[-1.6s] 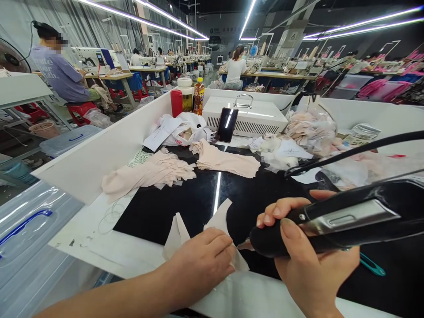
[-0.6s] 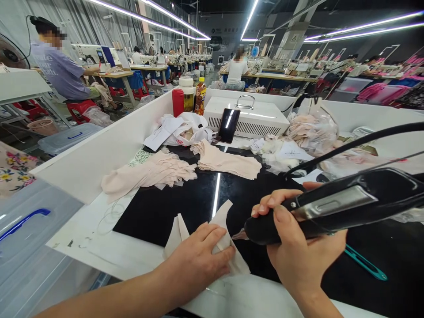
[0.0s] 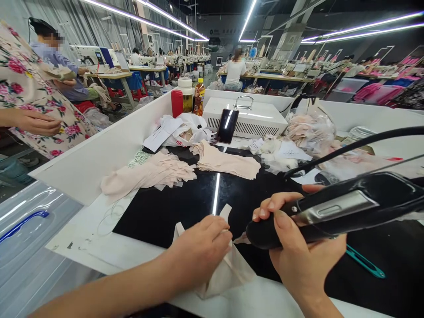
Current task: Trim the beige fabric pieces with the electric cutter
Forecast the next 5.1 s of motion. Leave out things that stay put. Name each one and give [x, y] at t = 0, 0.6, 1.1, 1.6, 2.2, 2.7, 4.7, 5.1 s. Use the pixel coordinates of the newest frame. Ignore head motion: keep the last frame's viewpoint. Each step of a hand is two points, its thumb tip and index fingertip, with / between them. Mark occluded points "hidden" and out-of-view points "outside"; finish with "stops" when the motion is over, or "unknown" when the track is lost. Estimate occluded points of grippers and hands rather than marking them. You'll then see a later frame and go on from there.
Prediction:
black electric cutter: [333, 209] [324, 212] [322, 209] [308, 198] [306, 194] [300, 191] [368, 196] [368, 196]
beige fabric piece: [220, 263] [213, 261] [214, 263] [212, 262] [213, 261] [212, 263] [236, 201] [225, 159]
left hand: [229, 246]/[231, 242] [217, 237]/[221, 232] [217, 253]/[223, 240] [216, 253]/[224, 240] [217, 255]/[225, 241] [216, 255]/[224, 240] [215, 169]/[205, 169] unknown
right hand: [268, 205]/[301, 192] [265, 205]/[299, 193] [266, 203]/[301, 190] [258, 194]/[290, 184] [256, 189]/[288, 180] [253, 186]/[286, 178] [227, 191]/[217, 197] [240, 157]/[240, 157]

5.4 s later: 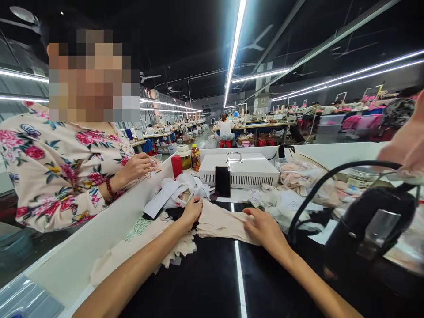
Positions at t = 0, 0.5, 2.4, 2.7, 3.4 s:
beige fabric piece: hidden [155, 245] outside outside outside
left hand: [207, 199]/[205, 199] [164, 229]/[162, 228] [220, 308]/[217, 304] [216, 311]/[210, 312] [222, 305]/[217, 312]
right hand: [246, 221]/[242, 215] [232, 244]/[227, 243] unknown

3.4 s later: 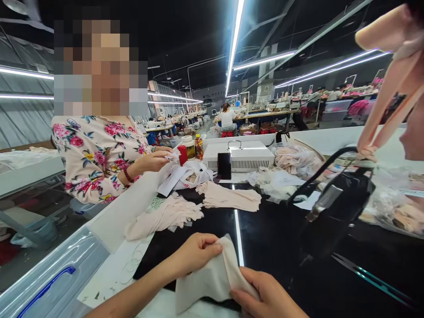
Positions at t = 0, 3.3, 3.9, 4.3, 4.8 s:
beige fabric piece: [211, 277] [213, 269] [218, 276] [219, 274] [222, 272]
left hand: [223, 248]/[220, 256] [243, 296]/[239, 273] [227, 284]/[239, 273] [222, 277]/[238, 273] [228, 278]/[239, 276]

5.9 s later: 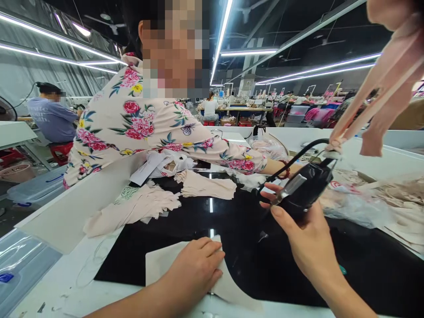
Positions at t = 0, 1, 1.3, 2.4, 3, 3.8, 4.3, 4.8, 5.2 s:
black electric cutter: [301, 193] [255, 192] [254, 194] [254, 193] [257, 193] [253, 194] [248, 196] [260, 190] [284, 206]
beige fabric piece: [192, 269] [200, 276] [198, 276] [187, 274] [187, 275] [187, 276] [187, 275] [188, 265] [176, 245]
left hand: [222, 269]/[225, 258] [216, 255]/[216, 246] [215, 255]/[216, 246] [223, 261]/[224, 258] [221, 261]/[224, 256] [224, 262]/[224, 256] [222, 259]/[224, 256] [216, 249]/[217, 248] [217, 247]/[220, 249]
right hand: [269, 202]/[279, 186] [233, 195]/[245, 184] [232, 196]/[244, 184] [229, 199]/[242, 189] [232, 196]/[245, 186] [229, 197]/[241, 189] [227, 199]/[237, 189] [234, 197]/[246, 190] [257, 209]/[268, 197]

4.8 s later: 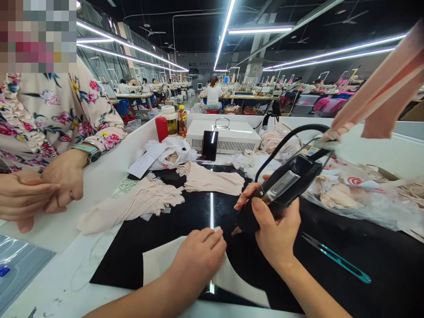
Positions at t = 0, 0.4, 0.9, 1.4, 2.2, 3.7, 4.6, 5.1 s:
black electric cutter: [282, 189] [314, 210] [308, 213] [305, 213] [304, 213] [312, 219] [321, 219] [321, 217]
beige fabric piece: [192, 263] [179, 244] [179, 245] [179, 244] [177, 242] [178, 242] [181, 242] [182, 243]
left hand: [222, 247]/[222, 245] [225, 248]/[227, 249] [241, 274]/[242, 263] [239, 272]/[240, 261] [234, 271]/[239, 259] [225, 256]/[233, 256] [226, 251]/[227, 258] [226, 250]/[225, 257]
right hand: [249, 196]/[264, 188] [279, 212]/[291, 198] [266, 217]/[283, 212] [264, 218]/[284, 213] [264, 216]/[283, 211] [272, 220]/[287, 211] [280, 223]/[292, 206] [280, 220]/[293, 204]

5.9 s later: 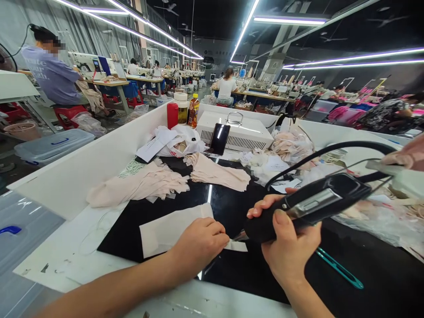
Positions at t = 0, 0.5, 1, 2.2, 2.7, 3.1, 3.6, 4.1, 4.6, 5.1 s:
black electric cutter: [311, 205] [298, 207] [315, 210] [330, 219] [318, 216] [340, 195] [320, 190] [303, 195] [284, 194] [276, 197]
beige fabric piece: [181, 228] [178, 227] [178, 227] [178, 226] [178, 227] [208, 227] [199, 252] [193, 252] [188, 256] [187, 257]
left hand: [224, 240]/[222, 246] [224, 240]/[222, 245] [222, 239]/[223, 244] [222, 239]/[224, 244] [223, 235]/[225, 240] [204, 222]/[208, 227] [212, 231]/[213, 232] [221, 249]/[229, 232] [219, 249]/[230, 229] [218, 248]/[237, 226]
right hand: [270, 204]/[287, 194] [261, 205]/[278, 196] [272, 209]/[292, 199] [283, 218]/[298, 204] [278, 212]/[296, 202] [291, 195]/[309, 193] [280, 185]/[300, 187] [267, 194]/[283, 190] [251, 196]/[268, 194] [243, 198]/[259, 194]

